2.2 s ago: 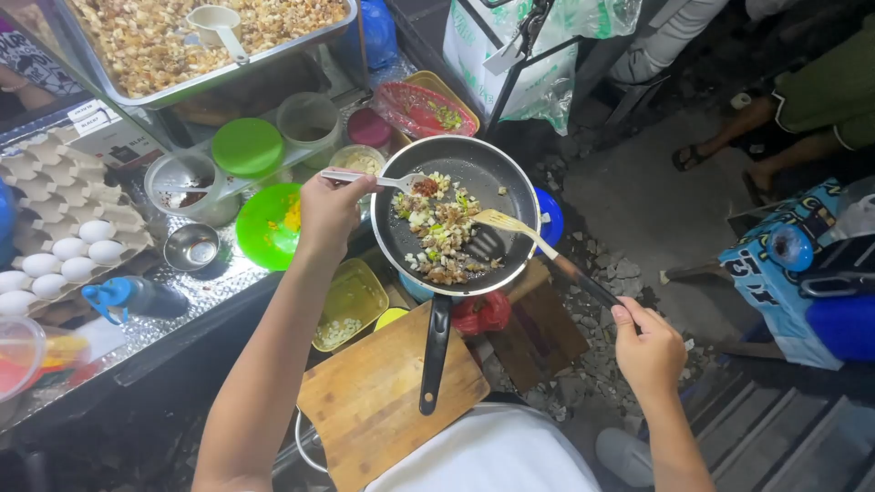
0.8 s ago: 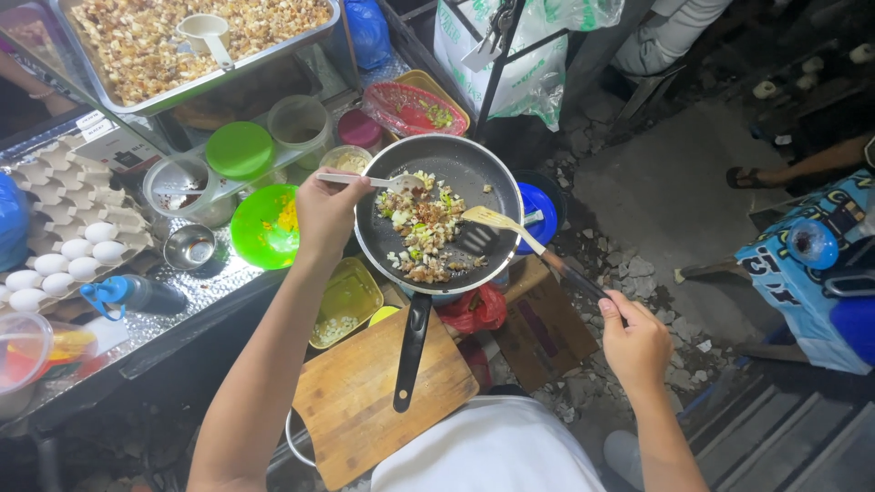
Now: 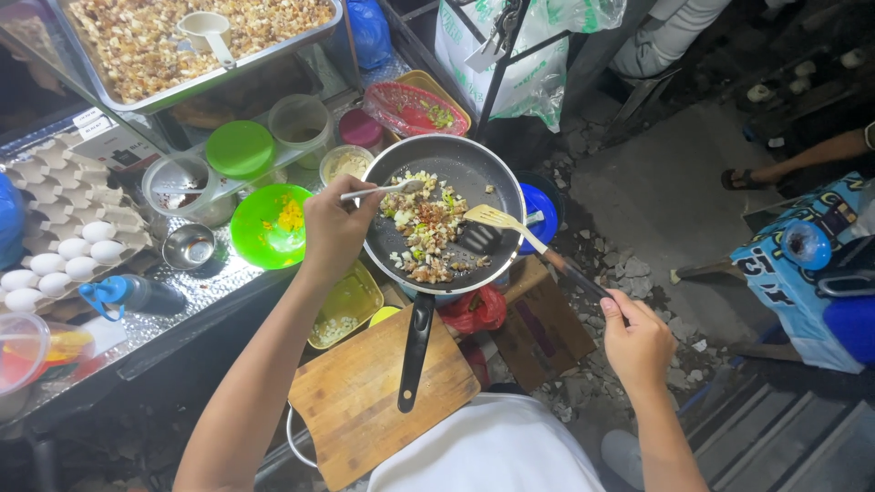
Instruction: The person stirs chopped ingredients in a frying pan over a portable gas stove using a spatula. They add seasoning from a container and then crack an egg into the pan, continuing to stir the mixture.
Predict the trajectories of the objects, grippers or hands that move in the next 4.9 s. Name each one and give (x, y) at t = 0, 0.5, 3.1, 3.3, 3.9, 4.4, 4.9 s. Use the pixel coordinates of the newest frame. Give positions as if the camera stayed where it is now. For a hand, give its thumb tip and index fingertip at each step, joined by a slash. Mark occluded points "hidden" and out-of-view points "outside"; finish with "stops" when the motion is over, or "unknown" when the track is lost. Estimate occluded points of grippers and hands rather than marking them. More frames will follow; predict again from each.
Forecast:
slotted spatula with dark handle: (544, 250) (552, 252) (491, 205) (518, 149) (453, 198) (452, 211) (443, 192)
small white plastic spoon: (383, 190) (174, 200) (183, 205) stops
left hand: (385, 200)/(381, 196) (184, 207)/(170, 216) unknown
right hand: (609, 299)/(609, 294) (617, 308)/(615, 298) (562, 182)/(566, 178) (596, 116)/(593, 117) (515, 152)/(505, 140) (523, 185)/(524, 178) (497, 201)/(512, 197)

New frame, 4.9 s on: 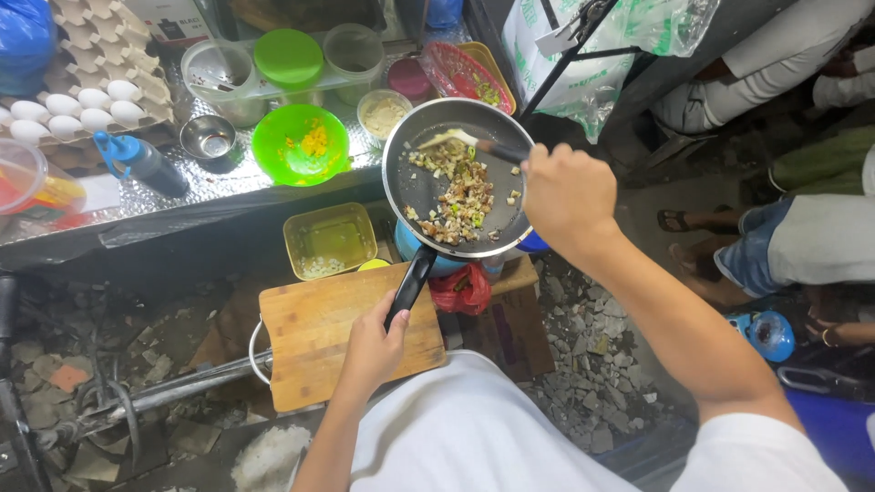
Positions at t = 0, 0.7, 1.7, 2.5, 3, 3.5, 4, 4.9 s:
slotted spatula with dark handle: (481, 145) (562, 207) (494, 175) (574, 184) (532, 183) (499, 174) (533, 215) (540, 213)
sauce squeeze bottle with blue cap: (145, 164) (145, 164) (145, 164) (145, 164) (145, 164) (145, 164) (143, 167) (351, 157)
left hand: (404, 313)/(398, 294) (406, 311)/(404, 291) (405, 312)/(399, 291) (407, 309)/(405, 291) (406, 311)/(405, 291) (395, 304)/(390, 284) (191, 177)/(129, 183) (345, 204)/(335, 171)
right hand: (530, 169)/(545, 170) (653, 206)/(645, 208) (565, 185)/(569, 181) (668, 196)/(670, 200) (620, 165)/(607, 162) (593, 167)/(589, 165) (624, 235)/(618, 230) (610, 257)/(610, 247)

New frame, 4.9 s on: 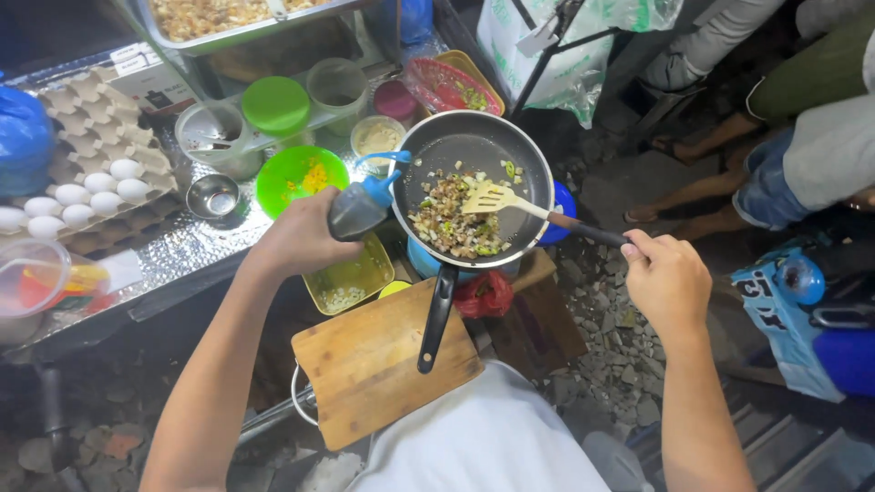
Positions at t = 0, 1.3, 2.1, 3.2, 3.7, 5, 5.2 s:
slotted spatula with dark handle: (551, 216) (568, 225) (568, 224) (577, 229) (550, 232) (536, 187) (579, 171)
sauce squeeze bottle with blue cap: (361, 205) (447, 207) (440, 208) (170, 239) (140, 240) (152, 242) (152, 242)
left hand: (362, 249)/(345, 217) (427, 246)/(398, 213) (422, 250)/(394, 214) (219, 238)/(176, 230) (187, 239)/(128, 250) (452, 330)/(443, 319) (456, 332)/(446, 320)
right hand: (630, 248)/(628, 237) (639, 256)/(640, 246) (639, 255)/(639, 246) (652, 274)/(649, 264) (626, 264)/(623, 252) (607, 163)/(602, 157) (662, 156)/(660, 145)

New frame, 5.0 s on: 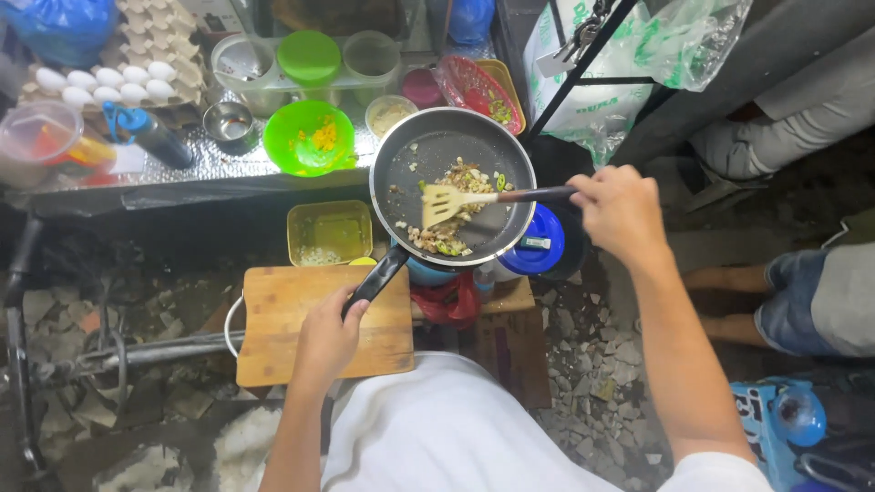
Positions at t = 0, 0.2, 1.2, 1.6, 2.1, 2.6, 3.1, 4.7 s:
slotted spatula with dark handle: (500, 197) (544, 193) (434, 224) (545, 189) (576, 182) (512, 176) (468, 170) hidden
left hand: (362, 300)/(363, 290) (365, 302)/(366, 290) (358, 305)/(359, 292) (354, 304)/(357, 292) (345, 300)/(351, 288) (345, 303)/(352, 289) (345, 304)/(351, 289) (242, 55)/(240, 61)
right hand: (574, 195)/(573, 188) (627, 203)/(630, 192) (477, 258)/(494, 277) (639, 205)/(636, 206) (657, 174)/(645, 168) (582, 184)/(580, 168) (545, 162)/(543, 153) unknown

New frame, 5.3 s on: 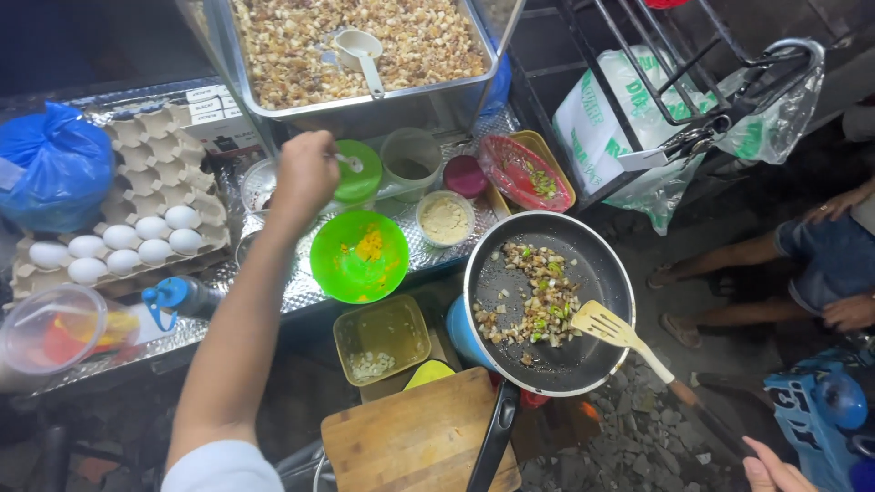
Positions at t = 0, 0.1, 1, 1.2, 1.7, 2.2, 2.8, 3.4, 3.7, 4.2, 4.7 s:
slotted spatula with dark handle: (673, 383) (672, 385) (669, 403) (672, 400) (671, 389) (663, 394) (660, 398) (661, 394) (658, 395) (655, 387) (650, 384)
small white plastic spoon: (342, 159) (381, 152) (426, 173) (407, 160) (435, 168) (562, 285) (563, 274) (548, 249) (406, 152) (441, 210) (437, 211)
left hand: (326, 158)/(334, 161) (364, 158)/(370, 158) (417, 161)/(416, 174) (396, 159)/(397, 151) (411, 177)/(413, 166) (529, 267)/(536, 261) (531, 260)/(539, 253) (513, 240)/(517, 231) (393, 161)/(397, 150) (426, 202)/(435, 198) (418, 214)/(429, 208)

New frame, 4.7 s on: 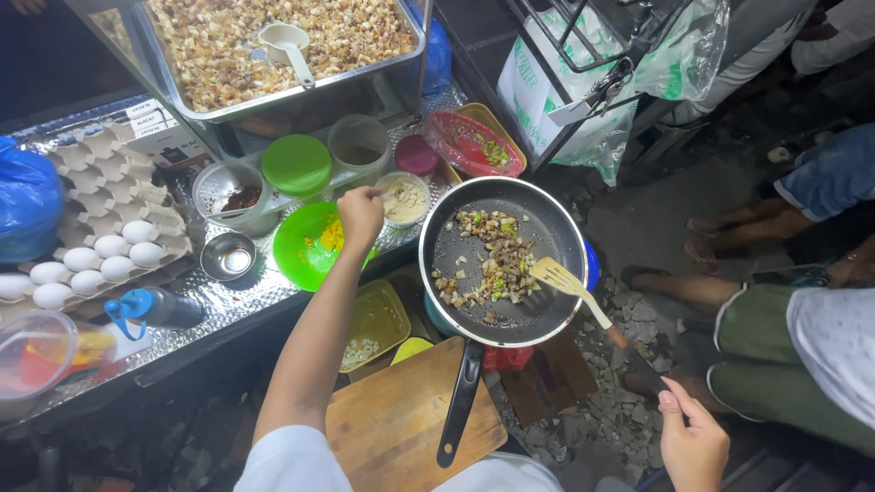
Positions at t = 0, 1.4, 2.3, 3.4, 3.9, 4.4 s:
slotted spatula with dark handle: (610, 328) (608, 325) (617, 320) (601, 299) (607, 301) (598, 299)
small white plastic spoon: (387, 193) (496, 227) (486, 215) hidden hidden hidden
left hand: (371, 199)/(382, 192) (478, 230)/(488, 227) (468, 224)/(479, 218) (498, 247)/(507, 245) stops
right hand: (668, 394)/(666, 380) (665, 393)/(663, 378) (676, 389)/(676, 373) (658, 362)/(663, 350) (664, 367)/(669, 355) (654, 364)/(660, 352)

